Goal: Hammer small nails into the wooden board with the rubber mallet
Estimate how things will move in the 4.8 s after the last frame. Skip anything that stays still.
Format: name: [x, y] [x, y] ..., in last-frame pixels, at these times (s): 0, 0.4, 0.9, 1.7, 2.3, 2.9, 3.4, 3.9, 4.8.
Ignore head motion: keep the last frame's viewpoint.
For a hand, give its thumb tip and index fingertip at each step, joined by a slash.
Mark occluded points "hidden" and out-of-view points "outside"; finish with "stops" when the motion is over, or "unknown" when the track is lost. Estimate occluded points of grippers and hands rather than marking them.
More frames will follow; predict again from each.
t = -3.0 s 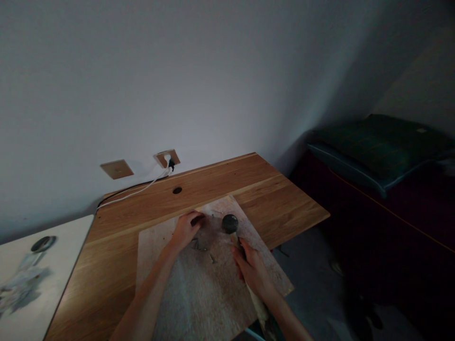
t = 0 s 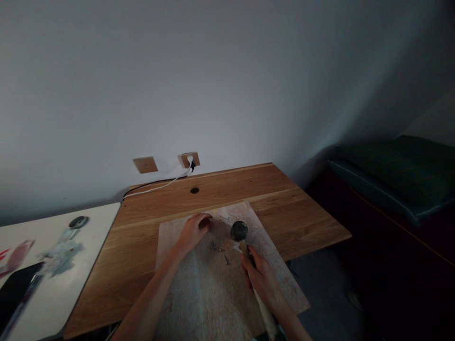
black rubber mallet with pale handle: [249, 262] [249, 263] [226, 244] [245, 259] [244, 259] [243, 259] [244, 259] [244, 259] [228, 249]
small metal nail: hidden hidden hidden [213, 244] [207, 242] [202, 222] stops
left hand: [207, 226]/[212, 221] [207, 227]/[213, 223] [204, 231]/[210, 218] [208, 236]/[209, 236] [202, 246]/[206, 245] [198, 226]/[203, 227] [202, 227]/[207, 227] [201, 226]/[204, 224] [200, 231]/[204, 220]
right hand: [240, 253]/[241, 259] [239, 253]/[240, 259] [215, 234]/[220, 242] [235, 249]/[236, 256] [235, 249]/[235, 254] [234, 249]/[235, 255] [235, 249]/[235, 255] [234, 249]/[235, 254] [216, 238]/[220, 245]

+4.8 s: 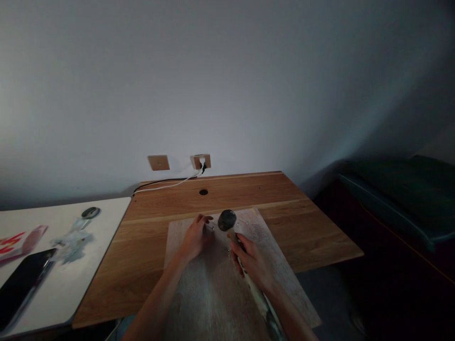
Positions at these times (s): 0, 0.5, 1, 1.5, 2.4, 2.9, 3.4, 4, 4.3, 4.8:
black rubber mallet with pale handle: [240, 254] [244, 256] [250, 266] [250, 265] [250, 266] [250, 266] [233, 253] [229, 252] [226, 253] [252, 265]
small metal nail: hidden hidden hidden [216, 235] [204, 228] stops
left hand: [209, 233]/[213, 222] [210, 229]/[212, 228] [224, 247]/[230, 247] [213, 238]/[219, 238] [202, 231]/[206, 232] [204, 230]/[205, 229] [202, 231]/[205, 231] [202, 230]/[204, 228] [202, 234]/[206, 224] [209, 246]/[216, 237]
right hand: [228, 241]/[231, 249] [234, 245]/[236, 253] [241, 255]/[242, 263] [241, 255]/[242, 264] [241, 254]/[241, 263] [241, 254]/[242, 264] [220, 238]/[223, 246] [215, 237]/[219, 245] [213, 238]/[216, 247] [241, 252]/[242, 260]

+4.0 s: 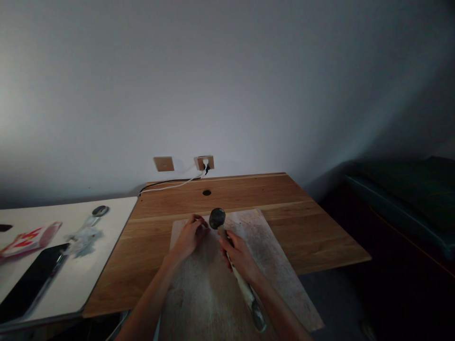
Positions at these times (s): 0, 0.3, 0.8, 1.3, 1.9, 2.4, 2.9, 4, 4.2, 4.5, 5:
black rubber mallet with pale handle: [230, 251] [228, 252] [253, 264] [252, 266] [251, 266] [252, 266] [222, 251] [249, 260] [254, 263] stops
small metal nail: hidden hidden hidden [218, 248] [201, 227] [201, 228] [198, 226] [201, 230] stops
small metal nail: [238, 265] [238, 265] [238, 265] [238, 265] [238, 265] [238, 265] hidden hidden hidden [240, 261] [193, 229]
left hand: [205, 230]/[207, 227] [205, 233]/[209, 223] [211, 245]/[219, 237] [213, 250]/[219, 249] [199, 230]/[202, 229] [199, 229]/[202, 227] [192, 236]/[199, 218] [210, 243]/[215, 238] [234, 267]/[236, 270] [232, 265]/[234, 267] [189, 232]/[193, 230]
right hand: [217, 236]/[221, 244] [215, 237]/[218, 246] [242, 251]/[244, 260] [244, 255]/[242, 260] [243, 254]/[243, 262] [243, 254]/[244, 263] [211, 239]/[215, 247] [240, 245]/[242, 255] [245, 249]/[244, 254] [245, 249]/[242, 251] [243, 250]/[244, 259]

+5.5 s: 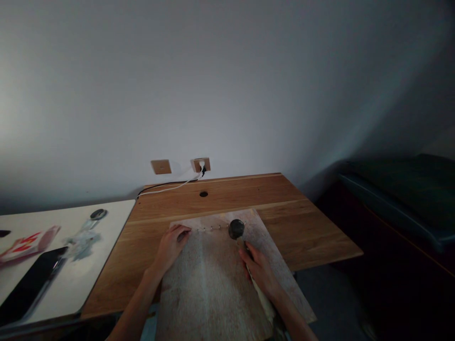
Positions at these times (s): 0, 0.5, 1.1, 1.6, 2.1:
black rubber mallet with pale handle: [247, 260] [236, 258] [203, 251] [213, 258] [239, 270]
left hand: [188, 233]/[191, 233] [187, 234]/[191, 231] [188, 238]/[187, 223] stops
right hand: [237, 248]/[239, 256] [224, 245]/[227, 254] [190, 242]/[195, 247] [201, 246]/[203, 250] [243, 270]/[238, 268]

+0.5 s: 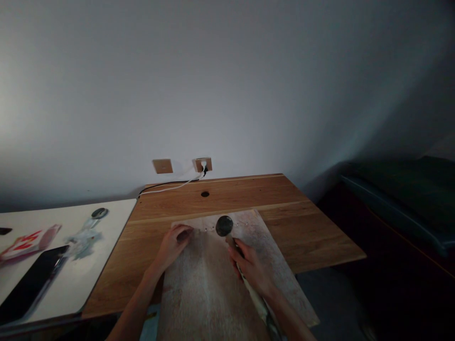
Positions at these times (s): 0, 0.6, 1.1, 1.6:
black rubber mallet with pale handle: [239, 260] [205, 252] [216, 259] [242, 272]
right hand: [227, 247]/[229, 256] [193, 242]/[197, 248] [204, 247]/[205, 251] [246, 272]/[241, 270]

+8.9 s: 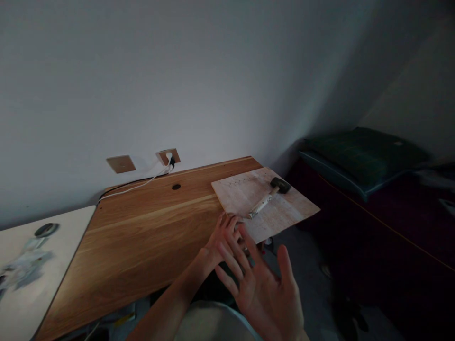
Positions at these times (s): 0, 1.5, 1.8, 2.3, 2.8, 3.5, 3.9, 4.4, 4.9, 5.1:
black rubber mallet with pale handle: [270, 197] [270, 197] [268, 199] [263, 205] [248, 211] [225, 221] [216, 230] [207, 234] stops
square pale wooden board: [262, 201] [262, 201] [259, 204] [254, 209] [239, 216] [216, 227] [205, 236] [196, 241] stops
left hand: [250, 241]/[250, 227] [246, 242]/[244, 227] [240, 245]/[239, 230] [228, 248]/[227, 234] unknown
right hand: [284, 243]/[245, 231] [254, 256]/[244, 247] [256, 275]/[244, 235] [247, 257]/[224, 235] [230, 274]/[216, 237] [221, 264]/[205, 238] [216, 267]/[203, 243] [218, 255]/[197, 247] [217, 252]/[194, 246] [222, 247]/[197, 240]

